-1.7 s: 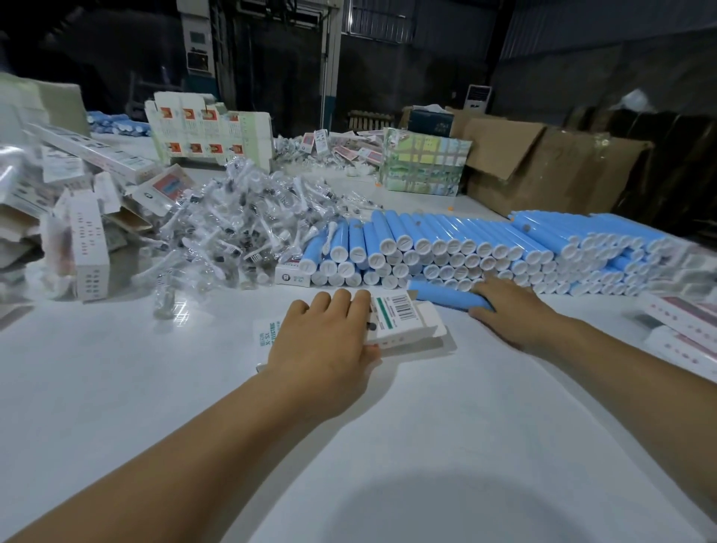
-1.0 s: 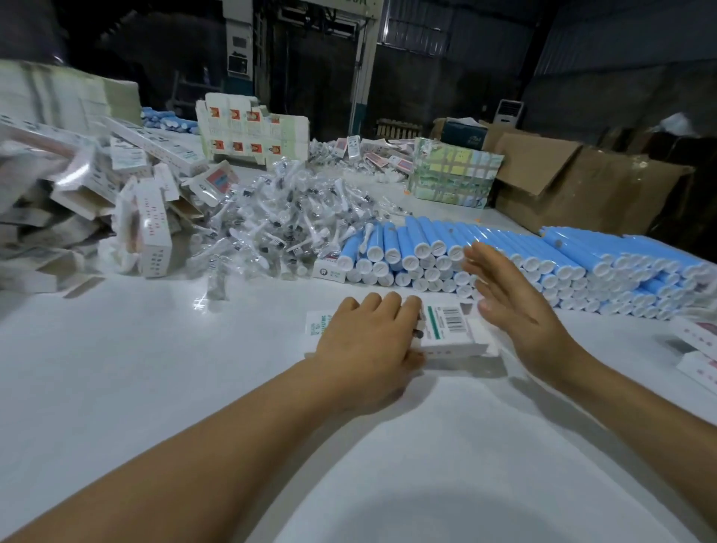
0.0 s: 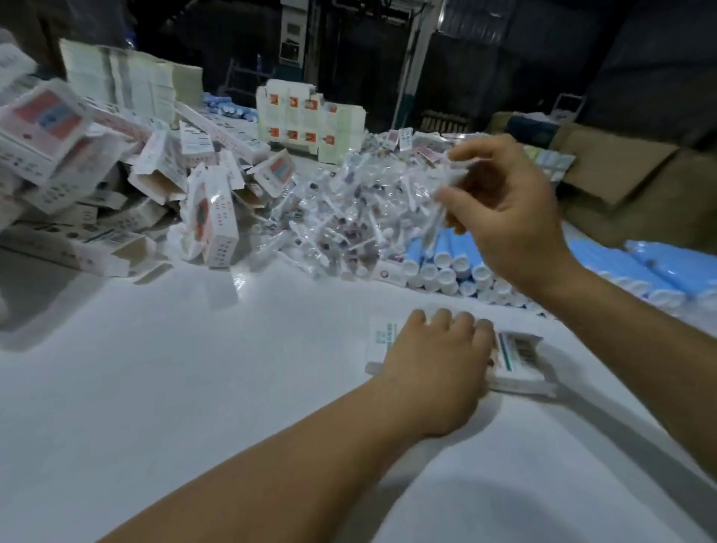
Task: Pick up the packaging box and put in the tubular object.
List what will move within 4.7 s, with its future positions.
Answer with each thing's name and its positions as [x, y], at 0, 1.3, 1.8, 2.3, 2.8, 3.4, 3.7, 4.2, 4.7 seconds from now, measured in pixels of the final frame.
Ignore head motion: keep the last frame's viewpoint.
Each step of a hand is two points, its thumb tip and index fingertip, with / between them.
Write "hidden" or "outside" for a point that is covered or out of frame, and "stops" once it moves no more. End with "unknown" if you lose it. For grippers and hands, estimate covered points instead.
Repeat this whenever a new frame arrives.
white printed toothbrush box: [454, 353] [451, 327] [453, 334] [460, 348] [470, 347] [472, 350] [467, 346] [475, 348] [468, 346]
left hand: [483, 368]/[484, 314] [489, 337]/[472, 276] [492, 350]/[478, 287] [498, 371]/[489, 302] [513, 363]/[498, 291] [513, 372]/[499, 298] [502, 380]/[488, 305] [521, 377]/[509, 300] [519, 363]/[511, 288]
right hand: [444, 185]/[447, 157] [574, 331]/[565, 322] [544, 342]/[569, 294] [536, 342]/[530, 337] [545, 327]/[530, 310] [570, 329]/[542, 323] [558, 338]/[549, 304] [569, 329]/[549, 302] [542, 339]/[540, 304]

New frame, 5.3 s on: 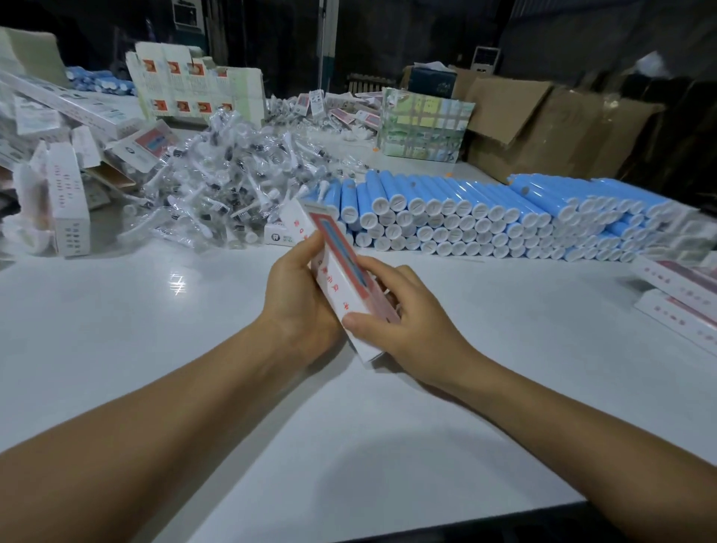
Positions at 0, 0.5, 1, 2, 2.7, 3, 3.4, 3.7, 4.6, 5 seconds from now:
white printed toothbrush box: [342, 280] [513, 233] outside hidden hidden hidden hidden hidden hidden hidden
white printed toothbrush box: [67, 196] [67, 196] [67, 196] [67, 196] [47, 196] [120, 124] [343, 297] [339, 297] [316, 307] [319, 314]
left hand: [331, 231]/[362, 240] [350, 270]/[371, 260] [353, 290]/[380, 278] [393, 323]/[407, 319] [79, 196]/[56, 209] [129, 170]/[110, 147] [370, 328]/[354, 250] [375, 316]/[352, 268] [360, 336]/[340, 286] [366, 333]/[349, 293]
right hand: [345, 312]/[347, 249] [530, 259]/[533, 230] outside [404, 325]/[391, 322] [396, 312]/[378, 310] [391, 305]/[380, 309] [432, 257]/[406, 264] [436, 293]/[408, 267] [427, 186]/[421, 204] [356, 181]/[358, 184]

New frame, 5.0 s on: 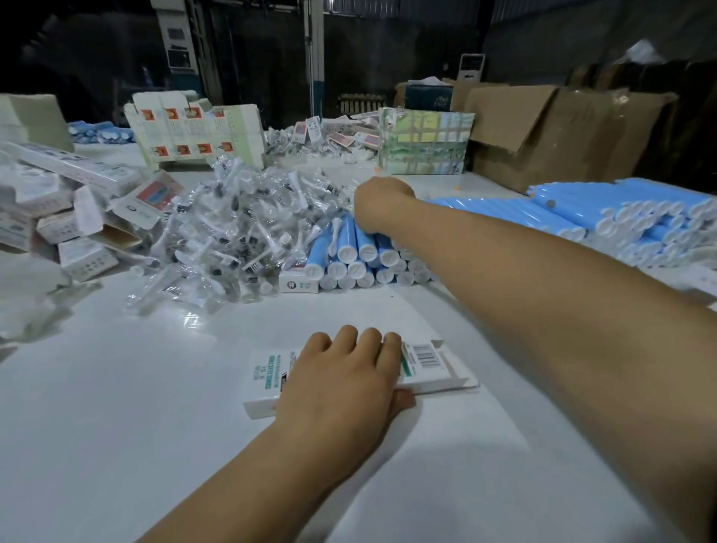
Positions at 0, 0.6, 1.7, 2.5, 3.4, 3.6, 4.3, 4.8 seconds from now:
white printed toothbrush box: [353, 375] [340, 374] [338, 378] [328, 365] [339, 362] [339, 369] [353, 381] [360, 379]
left hand: [409, 393]/[383, 345] [408, 362]/[376, 302] [397, 372]/[371, 321] [402, 348]/[369, 285] [391, 339]/[347, 285] [404, 350]/[359, 284] [410, 374]/[367, 317] [429, 361]/[374, 309]
right hand: [371, 213]/[374, 216] [505, 225]/[539, 187] [250, 227]/[213, 218] [508, 235]/[516, 238] [446, 314]/[429, 294] [432, 328]/[419, 298] [427, 328]/[410, 336] [428, 312]/[405, 313]

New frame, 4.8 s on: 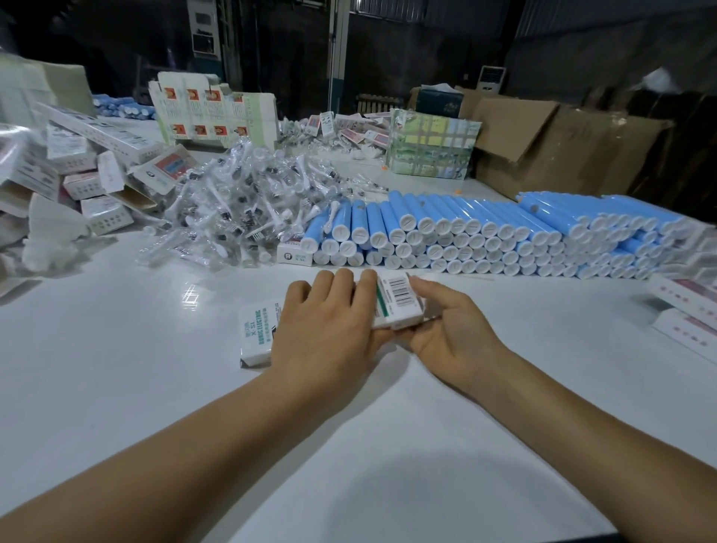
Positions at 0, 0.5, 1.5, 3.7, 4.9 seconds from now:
white printed toothbrush box: [333, 318] [335, 320] [334, 322] [328, 300] outside
left hand: [397, 321]/[356, 277] [390, 336]/[360, 281] [400, 330]/[362, 277] unknown
right hand: [402, 283]/[383, 282] [413, 283]/[382, 288] [407, 301]/[390, 279] [320, 344]/[338, 280] outside

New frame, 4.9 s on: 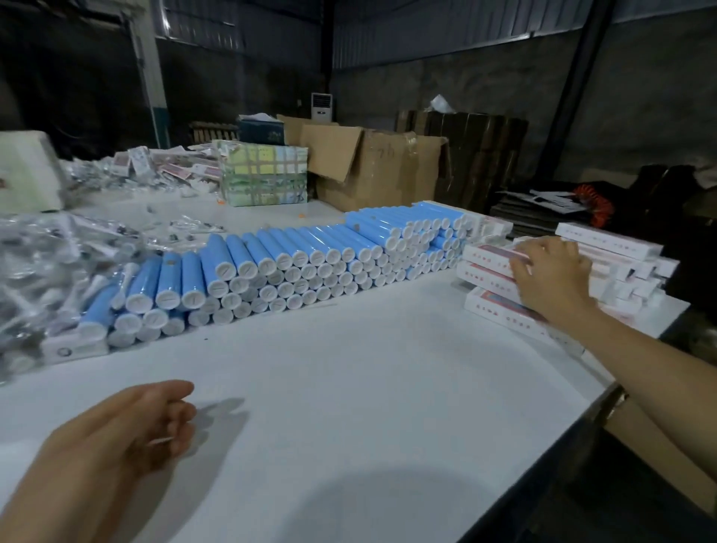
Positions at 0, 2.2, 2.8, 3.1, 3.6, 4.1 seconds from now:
white printed toothbrush box: hidden hidden [128, 436] [114, 465] [156, 403] [155, 417]

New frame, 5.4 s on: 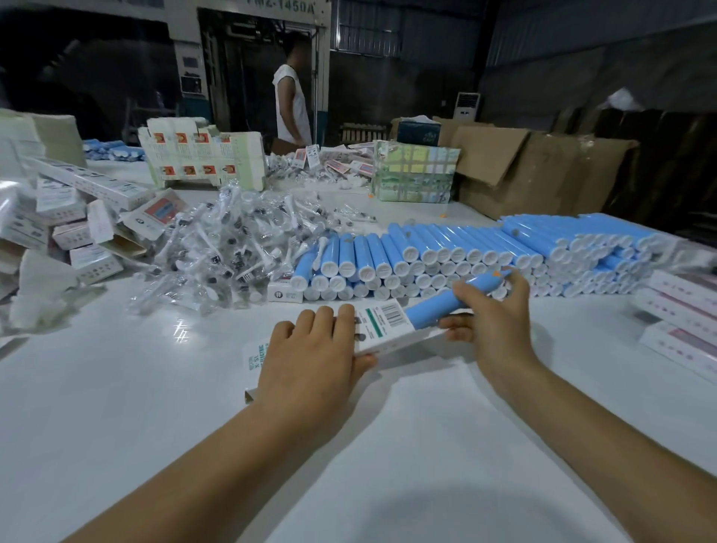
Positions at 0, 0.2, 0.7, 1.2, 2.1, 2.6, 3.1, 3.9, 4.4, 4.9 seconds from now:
blue tubular toothbrush handle: [450, 300] [412, 318] hidden hidden hidden hidden hidden hidden hidden hidden
brush head in clear wrapper: hidden hidden hidden [296, 209] [436, 300] hidden hidden hidden hidden hidden
left hand: [374, 349]/[347, 302] [370, 348]/[342, 301] [367, 347]/[340, 302] [360, 353]/[342, 309] [364, 345]/[337, 295] [366, 343]/[339, 292] [359, 341]/[330, 295] [375, 355]/[347, 300] [382, 347]/[351, 290] [389, 355]/[356, 296]
right hand: [455, 285]/[491, 266] [441, 303]/[430, 300] [400, 235]/[390, 239] [299, 219]/[310, 201] [459, 288]/[469, 284] [444, 285]/[419, 296] [403, 316]/[401, 299] [402, 323]/[391, 328] [411, 292]/[390, 301] [398, 313]/[390, 329]

